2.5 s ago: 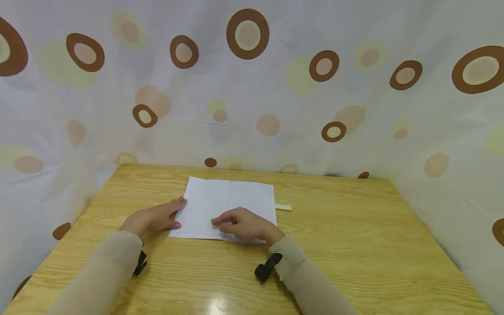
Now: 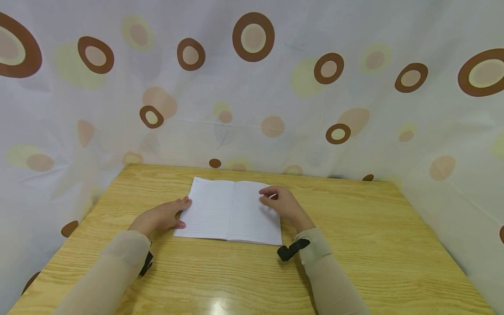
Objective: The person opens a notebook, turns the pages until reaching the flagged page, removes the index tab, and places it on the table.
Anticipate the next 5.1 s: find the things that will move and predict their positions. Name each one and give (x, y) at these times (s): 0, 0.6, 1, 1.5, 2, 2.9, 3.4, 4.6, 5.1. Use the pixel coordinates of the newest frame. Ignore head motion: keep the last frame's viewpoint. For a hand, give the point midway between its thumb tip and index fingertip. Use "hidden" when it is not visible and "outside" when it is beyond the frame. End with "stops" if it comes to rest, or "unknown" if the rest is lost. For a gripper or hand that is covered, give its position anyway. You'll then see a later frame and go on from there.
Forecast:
right hand: (267, 195) (273, 194) (276, 193) (278, 194) (280, 195) (281, 198) (281, 199) (283, 199) (282, 195)

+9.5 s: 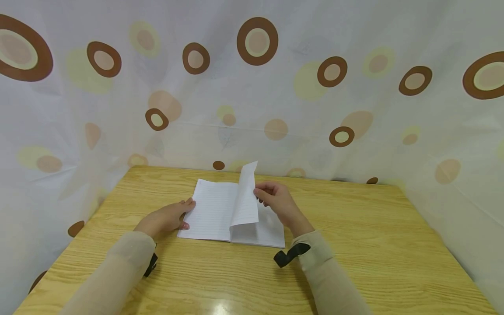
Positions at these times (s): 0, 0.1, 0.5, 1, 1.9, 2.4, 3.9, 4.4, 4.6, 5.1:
right hand: (262, 189) (261, 190) (256, 196) (252, 200) (245, 206) (240, 215) (239, 224) (238, 224) (238, 223) (243, 217)

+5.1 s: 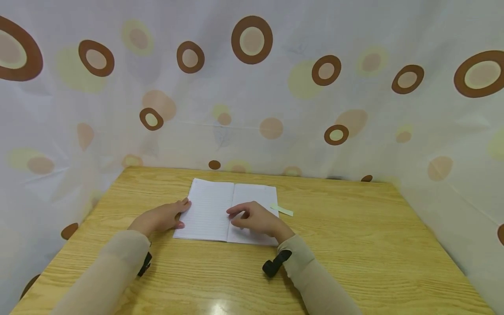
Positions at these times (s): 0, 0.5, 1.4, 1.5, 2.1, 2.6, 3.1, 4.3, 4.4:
right hand: (239, 216) (243, 212) (253, 206) (255, 206) (263, 204) (270, 202) (276, 201) (291, 203) (292, 203)

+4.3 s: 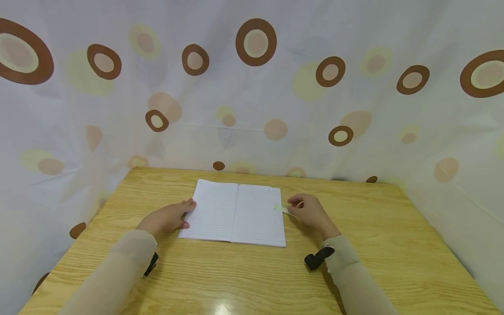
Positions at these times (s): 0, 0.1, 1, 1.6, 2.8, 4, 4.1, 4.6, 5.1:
pale green index tab: (285, 210) (285, 210) (286, 210) (285, 211) (285, 209) (305, 208) stops
right hand: (296, 203) (296, 204) (300, 210) (300, 210) (304, 205) (321, 205) stops

